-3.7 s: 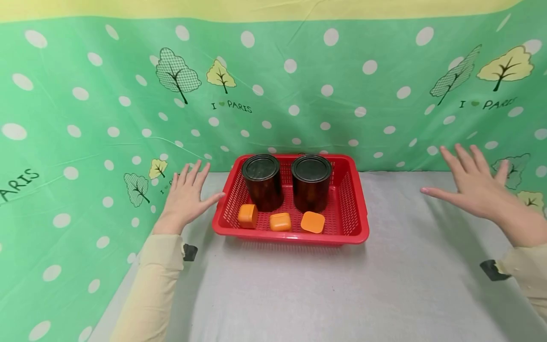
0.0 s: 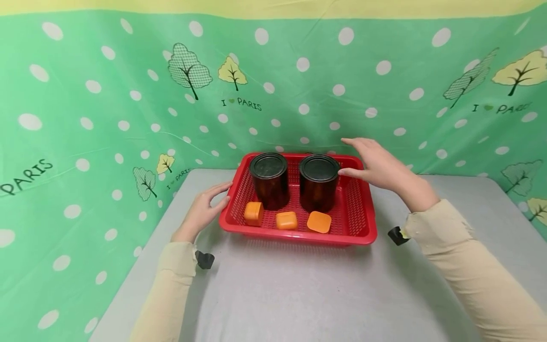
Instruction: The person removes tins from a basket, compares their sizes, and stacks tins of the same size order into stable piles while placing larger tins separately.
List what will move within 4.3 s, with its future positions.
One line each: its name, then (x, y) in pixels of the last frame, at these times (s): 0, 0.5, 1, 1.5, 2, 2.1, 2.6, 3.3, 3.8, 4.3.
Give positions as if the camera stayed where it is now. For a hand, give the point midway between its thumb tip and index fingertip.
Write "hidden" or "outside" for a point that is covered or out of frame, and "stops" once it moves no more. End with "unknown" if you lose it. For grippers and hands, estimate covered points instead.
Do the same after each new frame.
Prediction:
right hand: (340, 157) (317, 156) (298, 157) (284, 159) (271, 162) (271, 161) (265, 158) (266, 163) (264, 166) (267, 159)

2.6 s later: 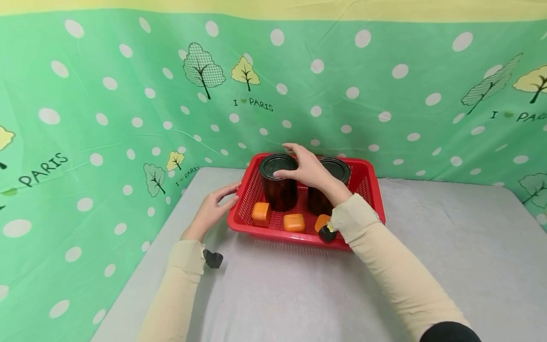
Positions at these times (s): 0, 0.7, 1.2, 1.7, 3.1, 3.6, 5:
large black round tin: (279, 182) (277, 183) (276, 183) (277, 179) (349, 154) (404, 160) (465, 179)
right hand: (275, 159) (276, 164) (274, 167) (277, 160) (371, 128) (434, 136) (496, 161)

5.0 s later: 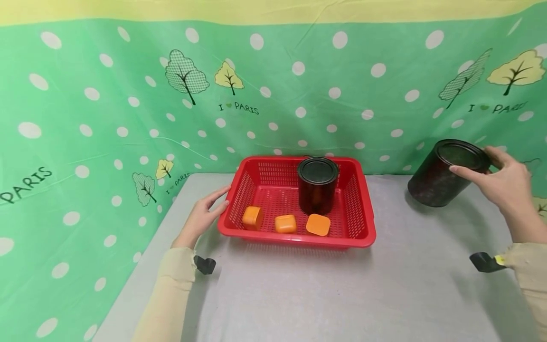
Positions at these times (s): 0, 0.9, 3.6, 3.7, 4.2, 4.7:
large black round tin: (447, 173) (452, 181) stops
right hand: (475, 154) (482, 165) (477, 162) (475, 161) (455, 158) (421, 158)

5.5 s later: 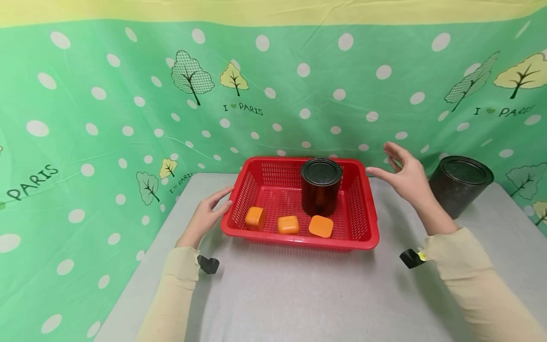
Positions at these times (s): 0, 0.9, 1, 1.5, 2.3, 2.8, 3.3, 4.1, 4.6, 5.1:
smaller black round tin: (320, 187) (320, 187) (320, 187) (320, 187) (320, 187) (331, 175) (362, 151) (410, 157) (409, 170) (403, 179)
right hand: (377, 155) (331, 154) (329, 157) (325, 167) (323, 171) (338, 154) (374, 131) (430, 136) (427, 153) (420, 161)

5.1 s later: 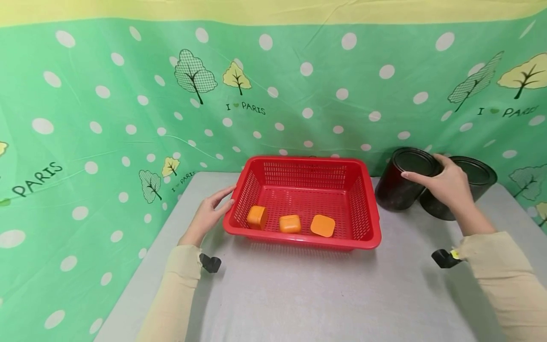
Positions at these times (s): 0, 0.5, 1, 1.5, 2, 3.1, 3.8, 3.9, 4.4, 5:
right hand: (423, 162) (417, 167) (416, 167) (409, 158) (371, 145) (269, 156) (256, 208) (257, 210) (256, 212) (256, 217)

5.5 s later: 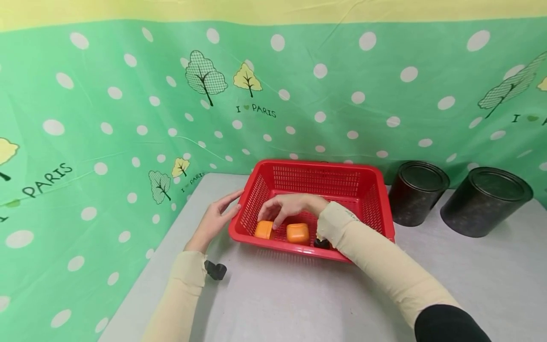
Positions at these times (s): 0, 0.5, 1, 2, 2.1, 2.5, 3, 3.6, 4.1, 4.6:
small orange square tin: (264, 229) (271, 230) (268, 229) (264, 230) (265, 230) (264, 228) (265, 214) (287, 194) (327, 191) (377, 201)
right hand: (261, 226) (263, 224) (264, 224) (263, 226) (263, 226) (263, 224) (266, 209) (291, 190) (333, 189) (385, 198)

